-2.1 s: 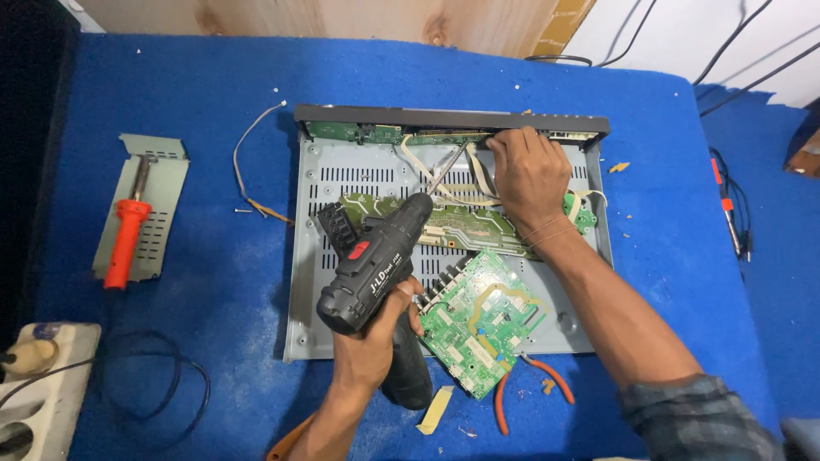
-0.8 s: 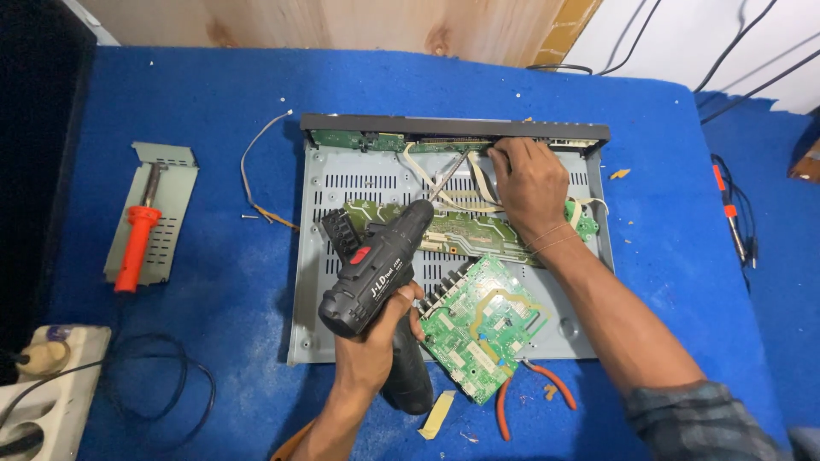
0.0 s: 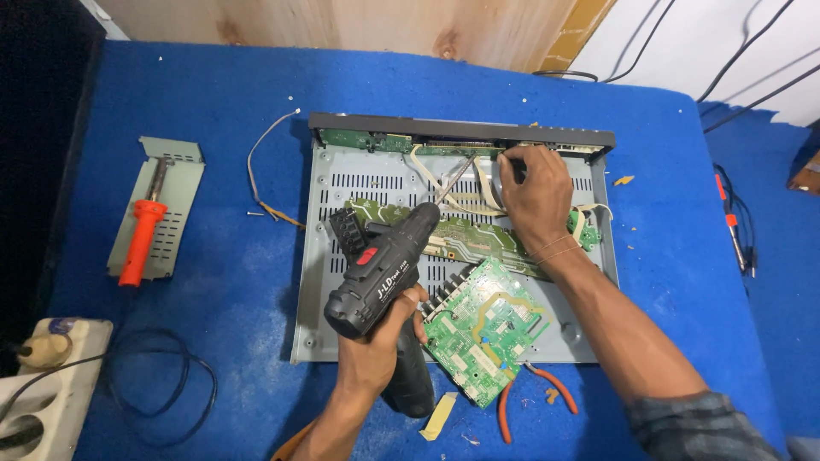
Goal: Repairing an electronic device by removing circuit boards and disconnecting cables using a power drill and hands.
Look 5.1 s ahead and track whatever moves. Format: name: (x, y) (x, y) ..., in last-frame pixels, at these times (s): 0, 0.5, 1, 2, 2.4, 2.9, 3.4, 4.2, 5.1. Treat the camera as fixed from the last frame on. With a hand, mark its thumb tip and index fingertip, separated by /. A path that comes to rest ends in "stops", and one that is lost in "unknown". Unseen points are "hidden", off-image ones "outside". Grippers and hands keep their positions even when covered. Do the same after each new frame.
left hand: (412, 295)/(421, 300) (413, 291)/(421, 298) (412, 292)/(418, 297) (413, 293)/(419, 297) (414, 290)/(420, 295) (413, 298)/(419, 299) (410, 299)/(414, 296) (409, 291)/(422, 295) (402, 287)/(399, 258)

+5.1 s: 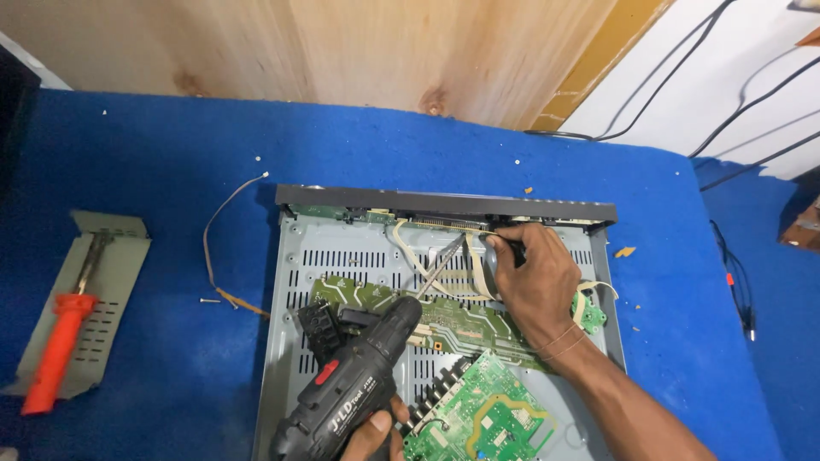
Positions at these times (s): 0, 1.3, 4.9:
black cordless drill: (352, 388) (348, 381) (345, 371)
left hand: (386, 405)/(383, 354) (378, 397)/(377, 338) (360, 389)/(392, 396)
right hand: (489, 234)/(502, 240) (493, 236)/(499, 235) (496, 221)/(508, 187)

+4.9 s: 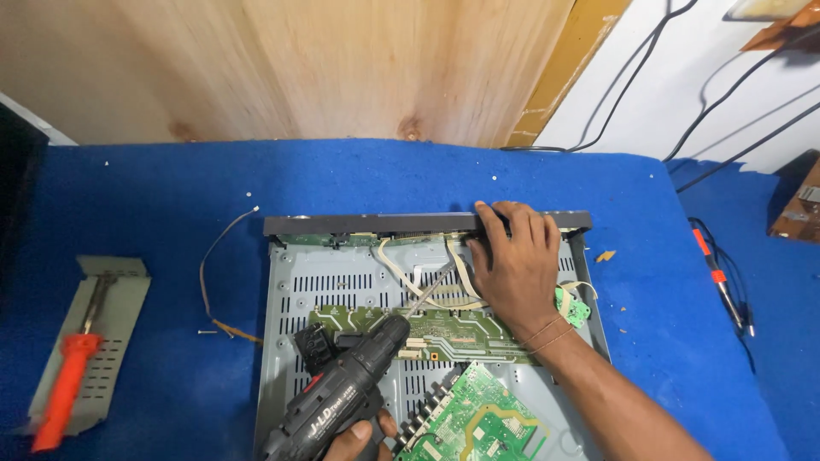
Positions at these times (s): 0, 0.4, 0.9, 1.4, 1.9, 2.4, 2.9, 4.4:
left hand: (359, 415)/(392, 420) (359, 408)/(369, 383) (366, 416)/(388, 419) (366, 413)/(382, 398) (364, 414)/(378, 406) (365, 412)/(378, 394) (365, 415)/(379, 407) (363, 414)/(383, 405)
right hand: (473, 238)/(480, 206) (473, 231)/(481, 206) (469, 240)/(480, 209) (465, 242)/(480, 207) (467, 244)/(483, 209) (472, 242)/(488, 221) (470, 247)/(474, 220) (472, 244)/(475, 218)

